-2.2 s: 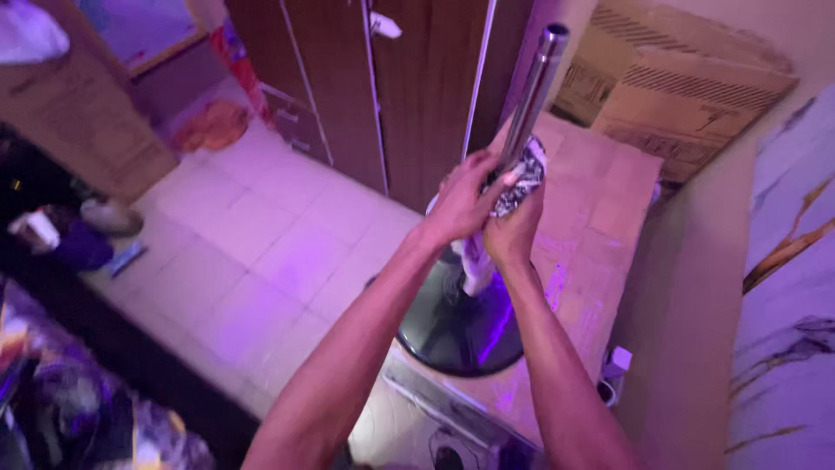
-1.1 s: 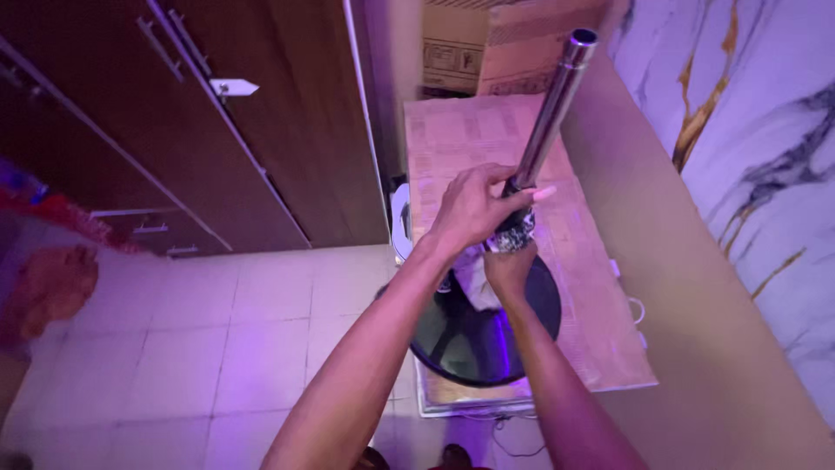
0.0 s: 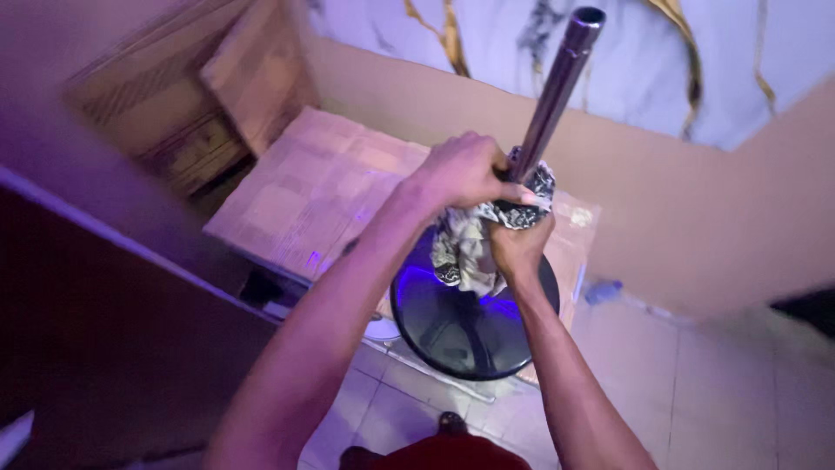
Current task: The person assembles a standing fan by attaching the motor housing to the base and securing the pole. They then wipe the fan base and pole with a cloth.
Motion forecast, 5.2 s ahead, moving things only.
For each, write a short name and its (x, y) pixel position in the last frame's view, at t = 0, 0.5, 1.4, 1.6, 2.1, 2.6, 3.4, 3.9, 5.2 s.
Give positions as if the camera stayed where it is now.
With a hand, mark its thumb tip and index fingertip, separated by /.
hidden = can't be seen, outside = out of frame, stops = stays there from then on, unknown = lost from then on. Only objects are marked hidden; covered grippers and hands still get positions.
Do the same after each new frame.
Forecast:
fan stand with round black base and metal pole: (485, 261) (450, 257) (449, 229) (454, 225) (454, 208) (440, 162) (428, 145) (419, 173) (440, 160)
black-and-white patterned cloth: (476, 235) (460, 239) (451, 255) (449, 259) (449, 223) (464, 258) (427, 247) (423, 230) (493, 196)
left hand: (527, 209)/(498, 186) (507, 193)/(496, 164) (502, 165)/(493, 171) (530, 150)/(507, 161) (527, 152)/(514, 157) (509, 162)/(501, 161) (496, 149)/(499, 149) (495, 165)/(514, 165) (498, 213)/(520, 196)
right hand: (494, 210)/(504, 199) (478, 205)/(494, 197) (457, 236)/(475, 226) (469, 230)/(489, 225) (477, 196)/(497, 203) (453, 278)/(481, 272) (382, 263)/(410, 250) (382, 269)/(415, 249) (478, 148)/(496, 148)

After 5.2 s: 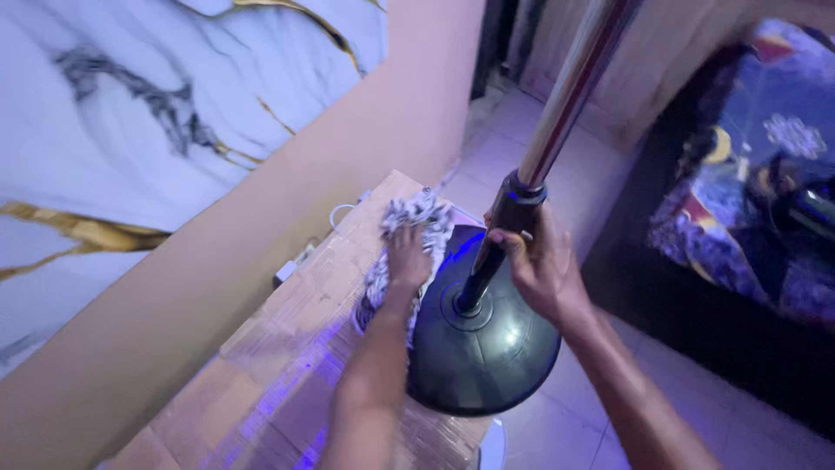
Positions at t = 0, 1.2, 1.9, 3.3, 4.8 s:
fan stand with round black base and metal pole: (480, 278) (514, 267) (538, 269) (527, 267) (524, 232)
black-and-white patterned cloth: (407, 248) (473, 361) (537, 330) (511, 252) (501, 187)
left hand: (429, 251)/(422, 222) (530, 355)/(538, 323) (532, 382)/(512, 352) (473, 159)/(439, 159) (511, 55)/(483, 75)
right hand: (498, 228)/(506, 208) (508, 212)/(516, 178) (510, 238)/(508, 207) (470, 235)/(450, 220) (490, 195)/(480, 146)

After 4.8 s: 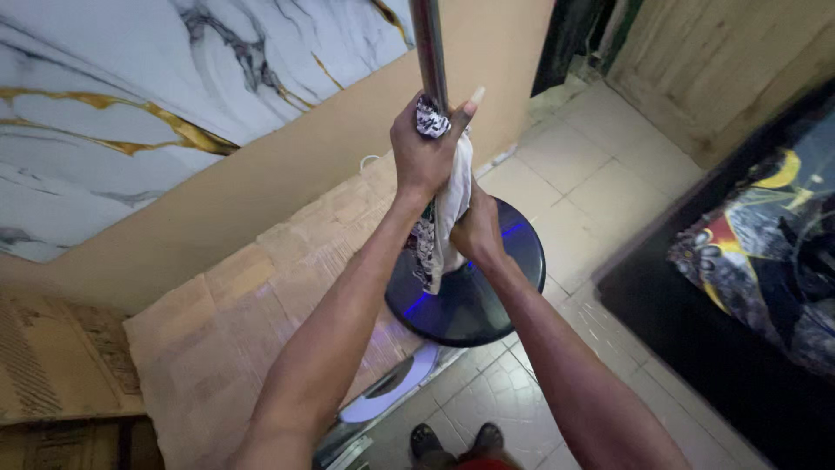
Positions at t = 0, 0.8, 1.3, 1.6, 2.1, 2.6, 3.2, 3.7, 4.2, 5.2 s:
fan stand with round black base and metal pole: (457, 242) (535, 241) (565, 279) (628, 210) (761, 438) (767, 448) outside outside (745, 432) outside
black-and-white patterned cloth: (441, 202) (319, 216) (540, 212) (545, 264) (693, 330) (649, 388) (661, 391) (662, 423) (681, 364) (688, 401)
left hand: (472, 109)/(449, 117) (323, 158)/(325, 155) (552, 225)/(556, 202) (649, 346)/(674, 299) (723, 212)/(714, 185) (706, 406)/(746, 373) (729, 360)/(701, 343) (677, 364)/(678, 366) (686, 360)/(682, 339) (703, 348)/(707, 350)
right hand: (449, 207)/(453, 167) (695, 284)/(733, 275) (622, 341)/(605, 335) (573, 317)/(604, 302) (706, 431)/(741, 432) (720, 468)/outside outside (673, 438)/(777, 420) (685, 379)/(722, 350) outside

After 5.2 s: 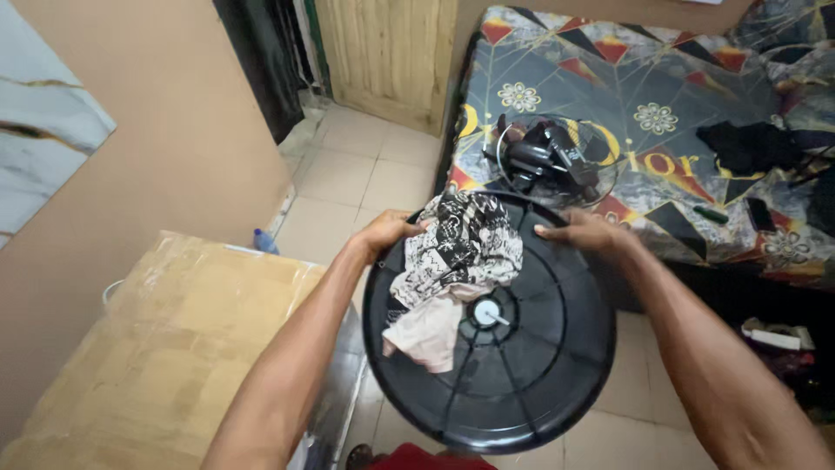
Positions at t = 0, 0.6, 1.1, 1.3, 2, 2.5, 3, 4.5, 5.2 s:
fan stand with round black base and metal pole: (489, 317) (455, 272) (462, 224) (456, 222) (476, 273) (557, 302) (655, 348) (772, 382) (738, 402)
black-and-white patterned cloth: (450, 268) (508, 234) (549, 245) (523, 234) (540, 309) (680, 358) outside outside outside
left hand: (428, 229)/(434, 227) (555, 254)/(563, 241) (558, 277)/(554, 257) (553, 273)/(536, 244) (573, 326)/(552, 320) (729, 366)/(702, 351) outside outside outside
right hand: (534, 230)/(543, 237) (563, 270)/(551, 274) (568, 249)/(549, 240) (567, 231)/(538, 233) (585, 239)/(546, 244) (658, 258)/(617, 269) (746, 284)/(703, 300) outside/(802, 318) outside/(771, 320)

